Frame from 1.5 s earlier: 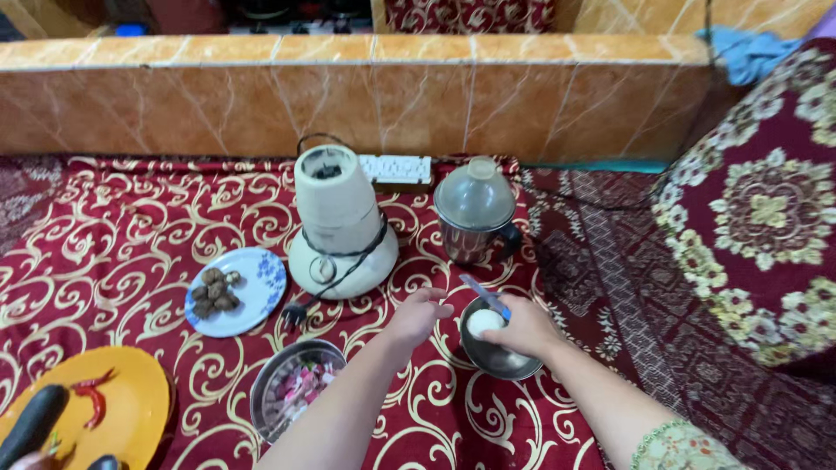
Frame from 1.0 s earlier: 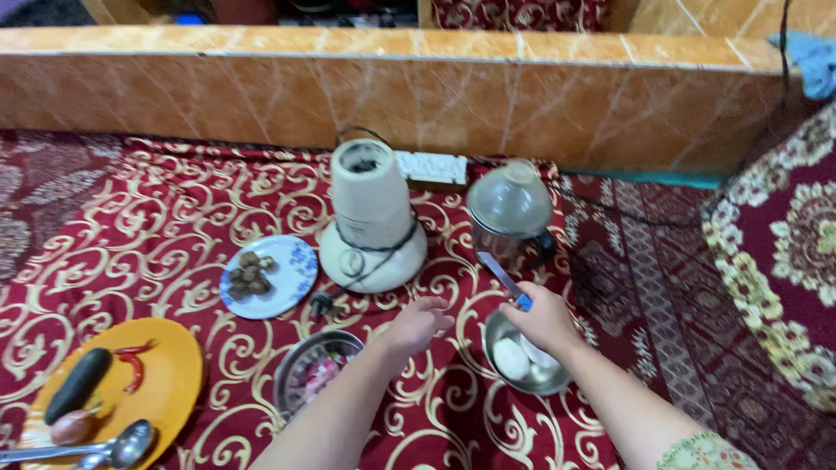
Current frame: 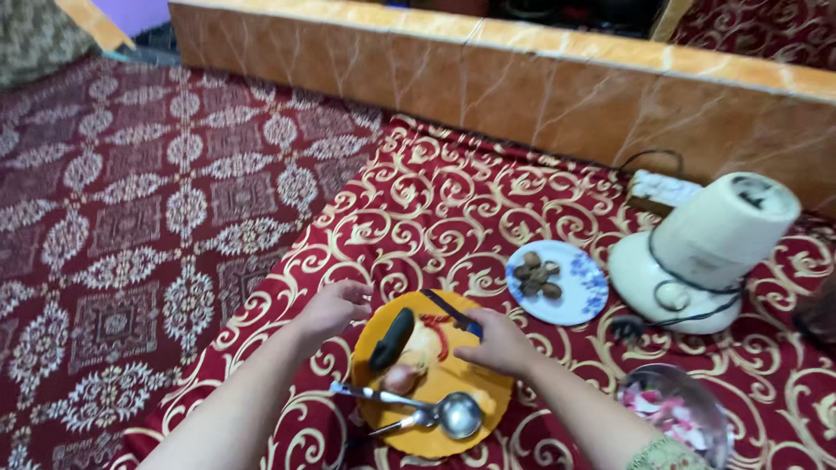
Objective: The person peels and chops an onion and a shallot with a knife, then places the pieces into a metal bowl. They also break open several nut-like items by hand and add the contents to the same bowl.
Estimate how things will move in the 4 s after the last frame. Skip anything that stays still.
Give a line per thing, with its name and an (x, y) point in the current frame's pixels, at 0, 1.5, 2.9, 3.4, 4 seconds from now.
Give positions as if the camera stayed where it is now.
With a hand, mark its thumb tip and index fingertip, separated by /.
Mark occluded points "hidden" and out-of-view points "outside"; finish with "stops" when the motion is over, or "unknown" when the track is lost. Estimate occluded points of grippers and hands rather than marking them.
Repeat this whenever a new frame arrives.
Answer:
blue-handled knife: (455, 315) (567, 284) (723, 399) (713, 402) (702, 407)
small onion: (401, 377) (551, 315) (746, 450) (749, 450) (743, 456)
left hand: (366, 313)/(371, 294) (567, 330)/(557, 317) (708, 461)/(698, 397) (716, 463)/(706, 414) (721, 463)/(711, 411)
right hand: (457, 354)/(459, 321) (560, 312)/(557, 311) (715, 443)/(709, 423) (717, 442)/(692, 431) (713, 438)/(678, 420)

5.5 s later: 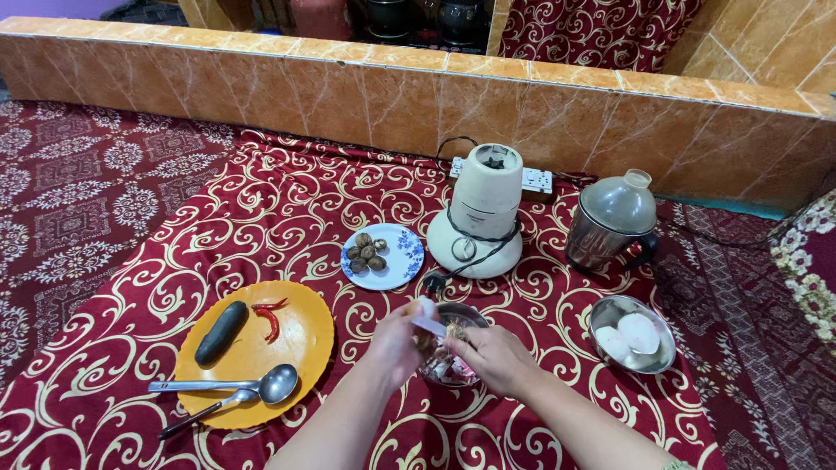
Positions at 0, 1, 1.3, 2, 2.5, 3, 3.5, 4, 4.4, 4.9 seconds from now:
blue-handled knife: (438, 328) (457, 298) (461, 299) (463, 302) (461, 306) (463, 293) (460, 291) (450, 301) (462, 310) (461, 298)
small onion: (425, 315) (427, 313) (441, 313) (453, 320) (452, 320) (455, 312) (449, 307) (433, 298) (425, 306) (445, 310)
left hand: (416, 302)/(431, 303) (433, 316)/(429, 300) (435, 325)/(442, 293) (444, 323)/(466, 302) (443, 325)/(461, 305) (452, 313)/(467, 295) (448, 310)/(450, 292) (431, 300)/(438, 284) (428, 316)/(423, 289) (443, 317)/(443, 293)
right hand: (445, 339)/(460, 353) (466, 309)/(465, 316) (453, 330)/(464, 313) (457, 331)/(470, 327) (457, 329)/(469, 336) (468, 305)/(474, 323) (467, 302)/(476, 312) (457, 311)/(470, 331) (460, 326)/(469, 327) (449, 324)/(462, 320)

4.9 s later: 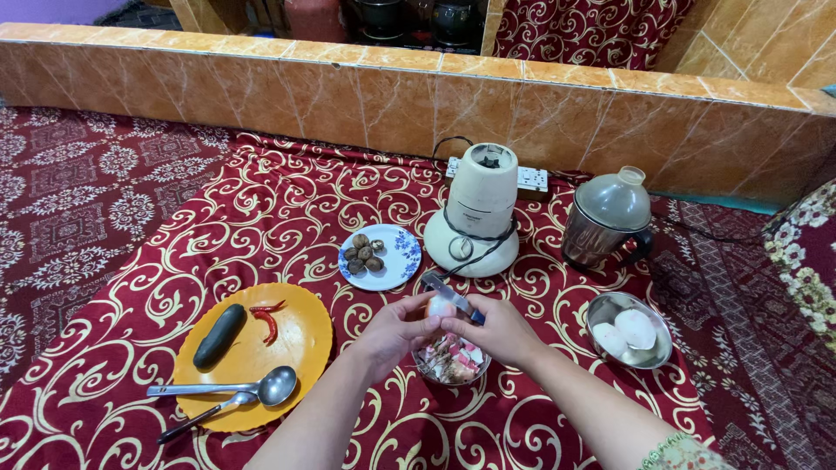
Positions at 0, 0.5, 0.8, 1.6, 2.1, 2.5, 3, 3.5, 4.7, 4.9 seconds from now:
left hand: (438, 318)/(439, 294) (442, 322)/(450, 297) (441, 318)/(449, 293) (436, 330)/(431, 309) (436, 326)/(445, 308) (438, 318)/(447, 303) (440, 316)/(449, 307) (441, 314)/(451, 305) (421, 308)/(443, 316) (436, 309)/(450, 317)

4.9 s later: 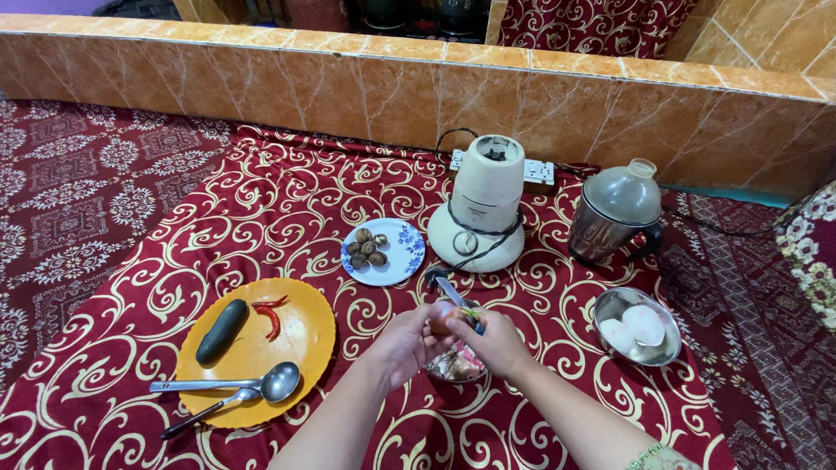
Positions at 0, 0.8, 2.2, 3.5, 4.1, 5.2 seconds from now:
blue-handled knife: (460, 303) (460, 300) (471, 358) (467, 298) (461, 288) (474, 282)
left hand: (441, 305)/(454, 314) (449, 307)/(461, 303) (449, 337)/(432, 308) (440, 331)/(428, 305) (456, 339)/(456, 318) (450, 334)/(447, 314)
right hand: (447, 322)/(452, 322) (459, 313)/(465, 329) (458, 317)/(478, 358) (449, 315)/(454, 321) (457, 324)/(455, 314) (466, 312)/(471, 309)

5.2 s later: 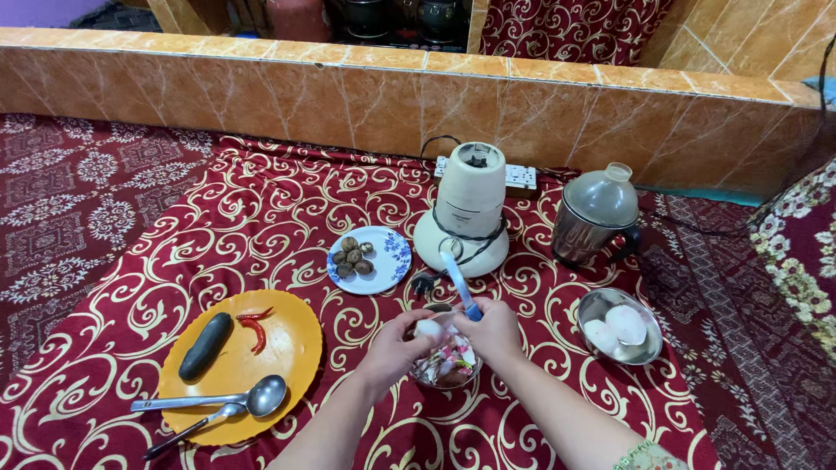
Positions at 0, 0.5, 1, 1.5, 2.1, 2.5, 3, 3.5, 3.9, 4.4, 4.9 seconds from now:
blue-handled knife: (461, 286) (471, 280) (453, 298) (440, 325) (456, 324) (439, 336) (434, 332) (434, 312) (438, 304) (460, 299) (452, 312)
small onion: (427, 330) (415, 331) (413, 325) (405, 320) (417, 330) (415, 328) (413, 326) (420, 336) (423, 338) (415, 332) (409, 334)
left hand: (438, 339)/(435, 318) (416, 330)/(411, 312) (423, 331)/(418, 306) (419, 320)/(402, 306) (429, 337)/(419, 315) (426, 334)/(419, 313) (424, 332)/(417, 311) (430, 349)/(424, 316) (435, 346)/(426, 321) (420, 335)/(417, 311) (421, 353)/(413, 320)
right hand: (454, 316)/(459, 313) (462, 311)/(463, 311) (449, 317)/(453, 315) (449, 337)/(449, 321) (466, 336)/(467, 324) (456, 347)/(457, 330) (455, 349)/(455, 332) (429, 340)/(438, 319) (437, 326)/(437, 325) (457, 320)/(463, 324) (447, 323)/(448, 324)

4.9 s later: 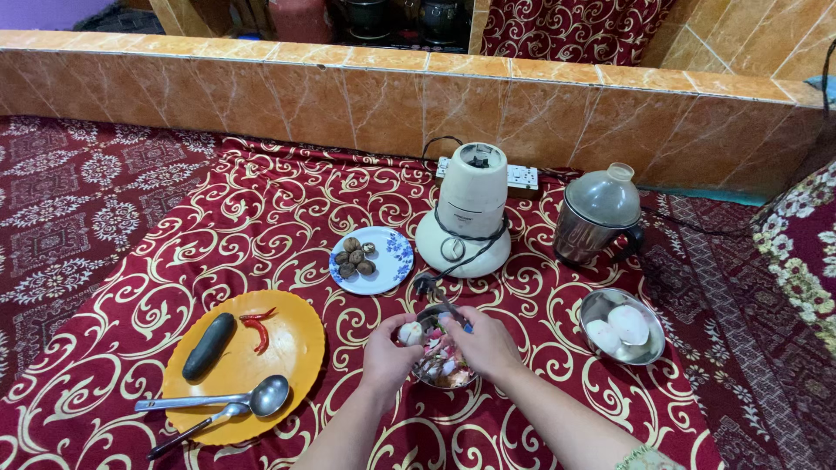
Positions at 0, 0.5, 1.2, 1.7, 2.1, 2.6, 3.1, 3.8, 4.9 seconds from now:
blue-handled knife: (453, 312) (443, 324) (450, 332) (443, 335) (465, 293) (643, 275) (604, 284) (463, 258) (309, 328)
small onion: (410, 334) (409, 335) (414, 331) (414, 331) (453, 322) (635, 294) (600, 306) (610, 311) hidden
left hand: (423, 353)/(415, 319) (421, 351)/(414, 319) (421, 341)/(406, 312) (412, 330)/(418, 320) (446, 307)/(452, 312) (563, 278)/(552, 286) (573, 286)/(556, 296) (410, 292)/(413, 291) (262, 345)/(266, 341)
right hand: (448, 323)/(450, 324) (448, 333)/(447, 333) (458, 337)/(460, 351) (448, 347)/(451, 355) (452, 323)/(453, 302) (624, 304)/(624, 292) (598, 309)/(601, 303) (473, 273)/(469, 262) (317, 339)/(319, 326)

